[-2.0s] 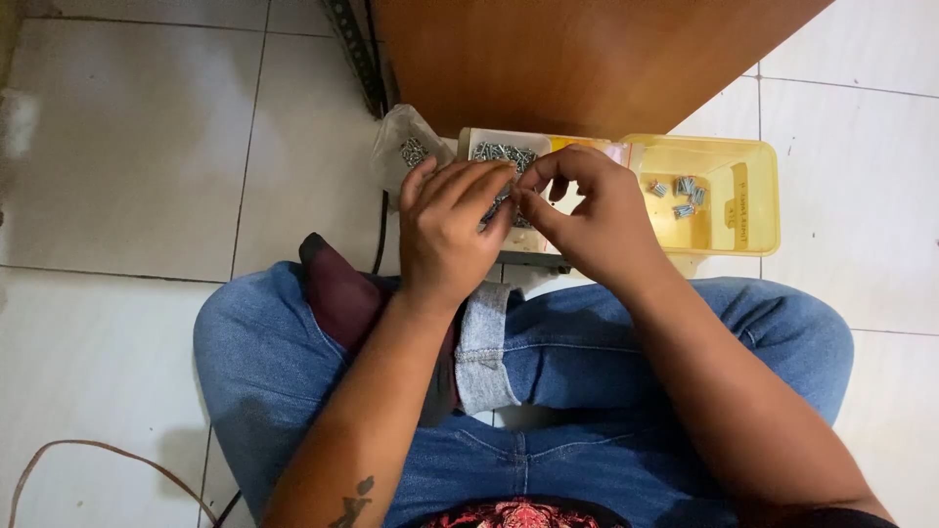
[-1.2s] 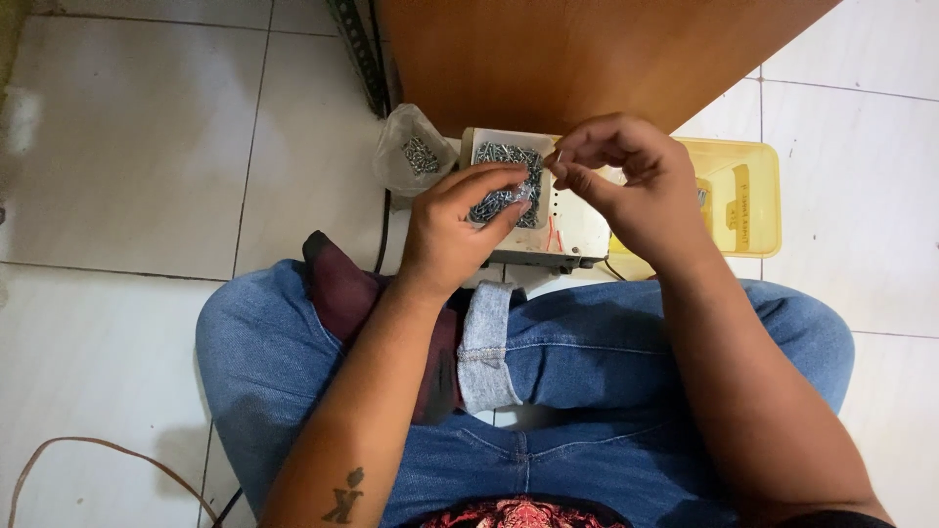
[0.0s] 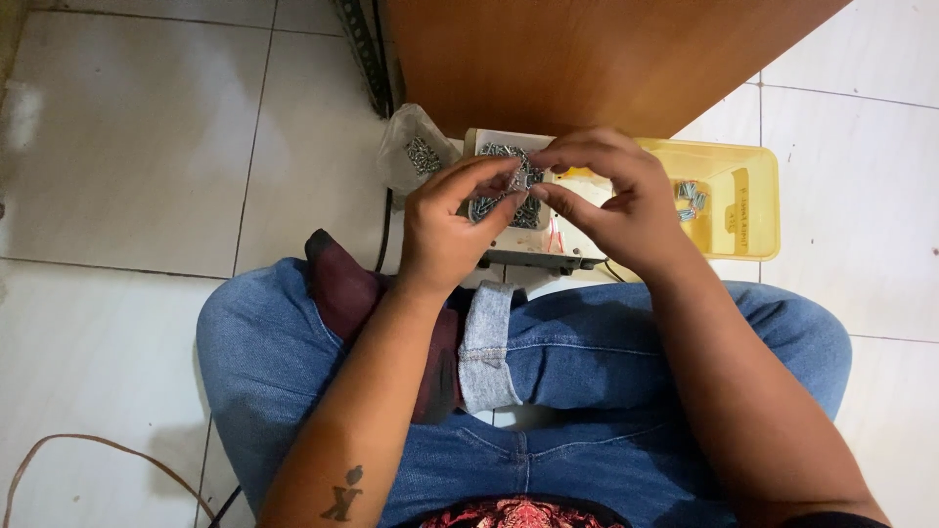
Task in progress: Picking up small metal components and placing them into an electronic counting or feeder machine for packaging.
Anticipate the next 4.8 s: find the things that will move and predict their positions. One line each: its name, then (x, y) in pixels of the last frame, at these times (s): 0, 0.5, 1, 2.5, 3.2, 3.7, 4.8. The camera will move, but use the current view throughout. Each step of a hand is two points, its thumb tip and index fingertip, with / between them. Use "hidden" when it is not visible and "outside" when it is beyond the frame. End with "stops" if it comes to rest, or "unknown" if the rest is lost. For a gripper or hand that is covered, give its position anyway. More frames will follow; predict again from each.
small clear plastic pouch of screws: (519, 179) (510, 182) (513, 185) (514, 187) (512, 189) (500, 196) (493, 201)
left hand: (519, 195)/(516, 160) (515, 192)/(514, 157) (512, 196)/(516, 167) (510, 184)/(504, 148) (503, 177)/(497, 143) (483, 175)/(500, 141) (481, 178)/(496, 147)
right hand: (532, 190)/(533, 165) (528, 189)/(522, 177) (527, 194)/(520, 193) (532, 192)/(529, 189) (532, 188)/(534, 185) (530, 213)/(524, 208) (518, 206)/(520, 193)

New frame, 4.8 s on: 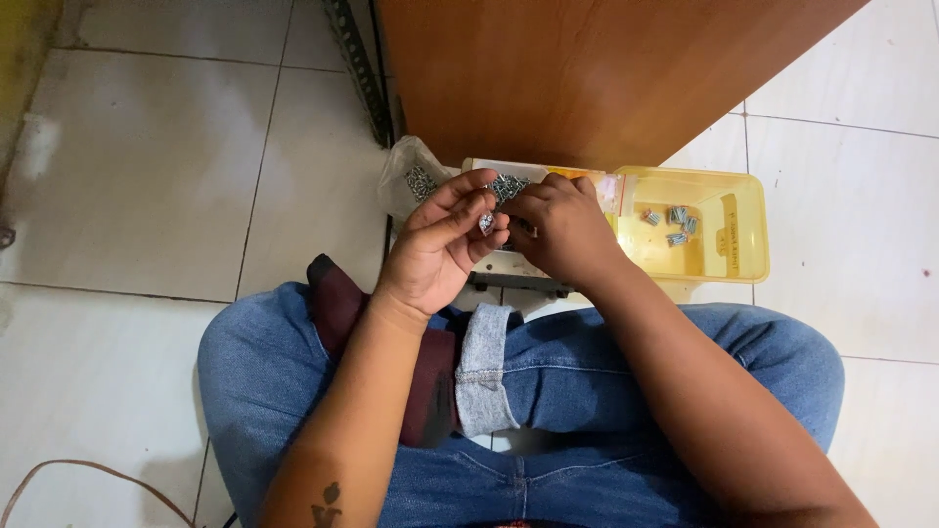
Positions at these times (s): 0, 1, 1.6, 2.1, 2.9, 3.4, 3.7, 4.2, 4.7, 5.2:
small clear plastic pouch of screws: (486, 223) (480, 209) (487, 210) (487, 203) (491, 204) (491, 205) (488, 201) (485, 203) (499, 204) (499, 194)
small silver screw: hidden (539, 183) (511, 207) (531, 189) (509, 195) (499, 198) hidden hidden hidden hidden
left hand: (474, 202)/(488, 173) (468, 193)/(469, 178) (473, 195)/(477, 180) (472, 192)/(475, 177) (473, 194)/(470, 178) (478, 197)/(476, 183) (469, 193)/(470, 180) (467, 193)/(469, 181) (487, 203)/(485, 187) (486, 199)/(482, 184)
right hand: (511, 228)/(512, 216) (547, 193)/(525, 165) (525, 208)/(499, 188) (523, 198)/(533, 181) (517, 204)/(523, 186) (509, 206)/(512, 187) (511, 207)/(513, 188) (496, 214)/(493, 206) (503, 200)/(503, 182) (500, 207)/(505, 182)

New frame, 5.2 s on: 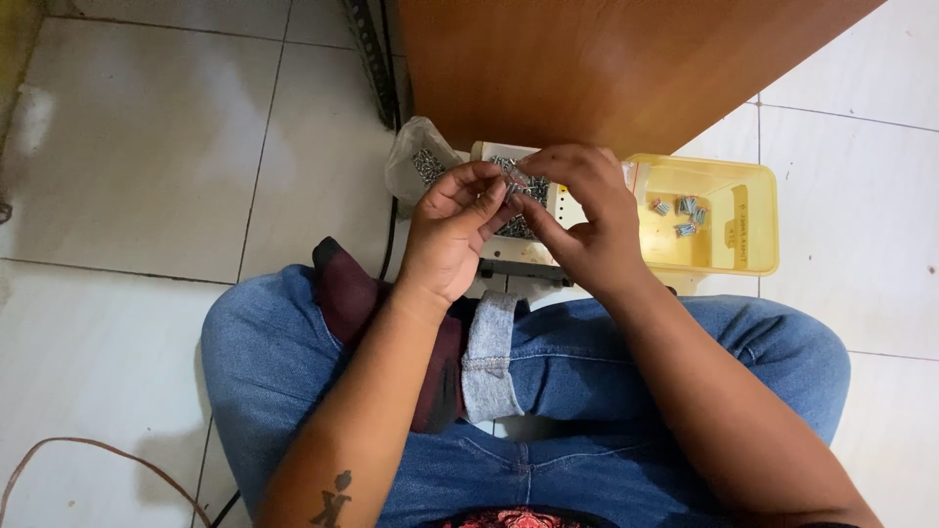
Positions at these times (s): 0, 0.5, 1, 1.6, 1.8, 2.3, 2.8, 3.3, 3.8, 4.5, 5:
small clear plastic pouch of screws: (512, 180) (505, 196) (515, 189) (521, 191) (521, 193) (521, 198) (523, 202) (523, 207) (523, 205) (527, 200) (531, 204)
left hand: (498, 186)/(494, 170) (494, 184)/(494, 173) (499, 186)/(502, 172) (511, 192)/(509, 189) (514, 193)/(510, 191) (515, 194)/(511, 191) (511, 193)/(519, 197) (513, 198)/(522, 204) (514, 196)/(520, 196) (513, 195)/(518, 191) (521, 197)/(523, 193)
right hand: (514, 195)/(521, 168) (510, 201)/(513, 189) (525, 193)/(529, 185) (528, 197)/(531, 182) (534, 192)/(535, 182) (541, 195)/(529, 197) (535, 208)/(532, 196) (538, 216)/(529, 210) (541, 206)/(532, 202) stops

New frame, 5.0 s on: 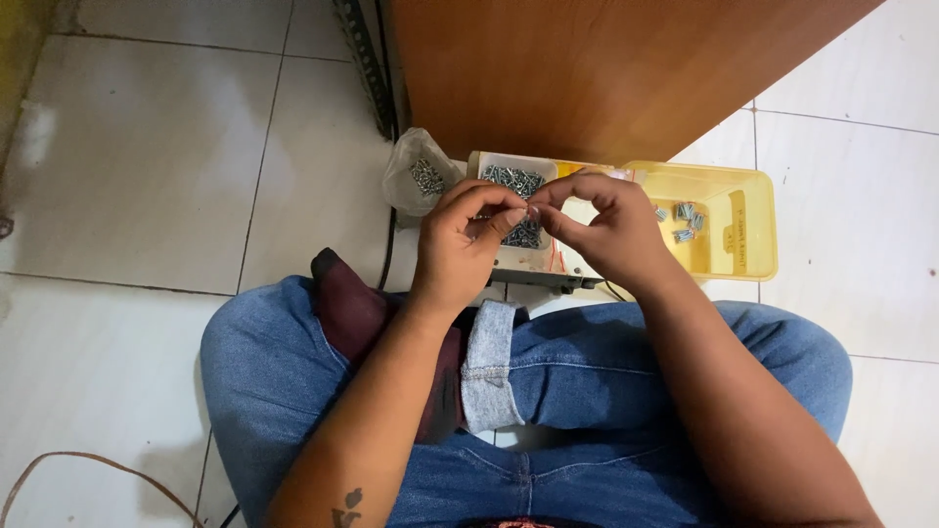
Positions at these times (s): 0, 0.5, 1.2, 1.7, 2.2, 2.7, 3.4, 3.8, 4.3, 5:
small clear plastic pouch of screws: (530, 213) (525, 218) (522, 210) (526, 209) (521, 208) (519, 211) (526, 218) (519, 209) (501, 203) (499, 222)
left hand: (520, 206)/(521, 202) (519, 207)/(520, 204) (511, 206)/(514, 191) (512, 206)/(513, 191) (510, 202)/(511, 188) (512, 207)/(510, 192) (520, 214)/(514, 193) (518, 211)/(509, 194) (492, 194)/(490, 176) (488, 209)/(488, 182)
right hand: (540, 216)/(537, 206) (540, 233)/(536, 215) (543, 220)/(540, 204) (541, 221)/(541, 205) (539, 219)/(539, 202) (532, 216)/(530, 202) (530, 223)/(527, 207) (528, 212)/(530, 205) (548, 186)/(547, 177) (533, 223)/(540, 207)

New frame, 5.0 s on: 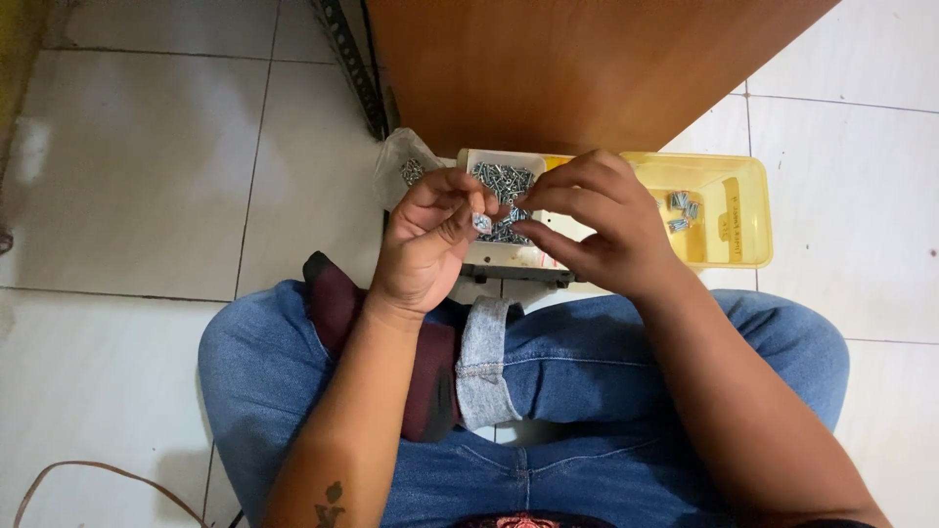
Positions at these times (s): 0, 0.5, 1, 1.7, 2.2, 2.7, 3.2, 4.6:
small clear plastic pouch of screws: (483, 221) (487, 234) (484, 216) (466, 188) (469, 188) (475, 194) (495, 216) (491, 221)
small silver screw: hidden hidden hidden hidden hidden (526, 171) (509, 185) (503, 197)
left hand: (471, 208)/(470, 181) (477, 222)/(473, 211) (465, 205)/(464, 192) (455, 182)/(451, 169) (456, 183)/(454, 170) (462, 187)/(462, 173) (489, 204)/(498, 191) (485, 196)/(491, 194)
right hand: (516, 221)/(520, 205) (536, 213)/(534, 196) (515, 221)/(516, 214) (520, 198)/(517, 184) (522, 200)/(520, 183) (530, 181)/(530, 170) (515, 198)/(520, 176) (511, 207)/(513, 202)

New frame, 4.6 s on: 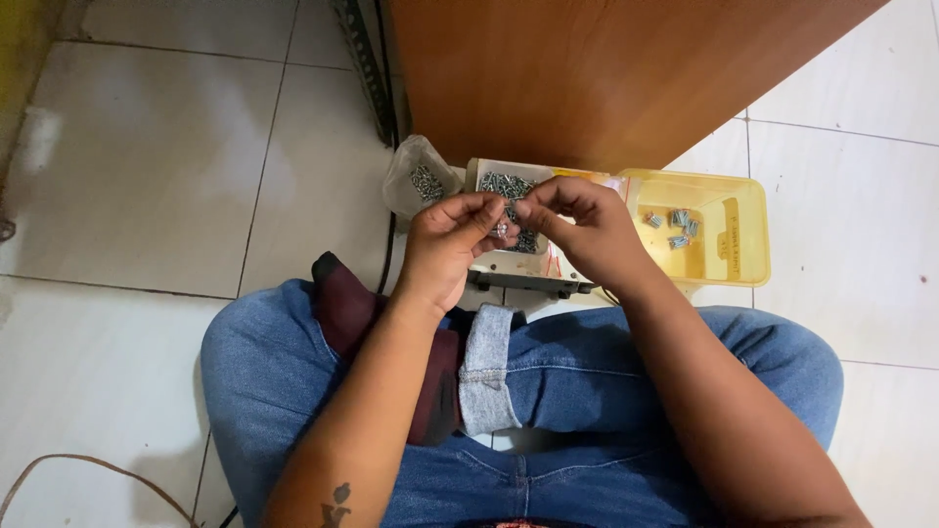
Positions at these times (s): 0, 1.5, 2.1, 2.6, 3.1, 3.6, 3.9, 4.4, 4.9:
small clear plastic pouch of screws: (502, 227) (496, 226) (500, 228) (487, 216) (488, 226) (491, 223) (502, 216) (510, 225) (521, 231)
small silver screw: (515, 204) hidden hidden (555, 168) (516, 232) hidden hidden hidden (588, 184)
left hand: (497, 202)/(502, 201) (492, 201)/(497, 199) (499, 205)/(498, 202) (480, 194)/(485, 190) (470, 199)/(483, 191) (472, 202)/(479, 192) (492, 198)/(500, 184) (517, 230)/(526, 204) (527, 237)/(522, 204)
right hand: (522, 214)/(524, 209) (520, 221)/(526, 170) (519, 213)/(514, 205) (555, 177)/(548, 156) (518, 245)/(520, 225) (514, 226)/(505, 228) (514, 230)/(518, 224) (533, 229)/(527, 231) (589, 193)/(593, 168)

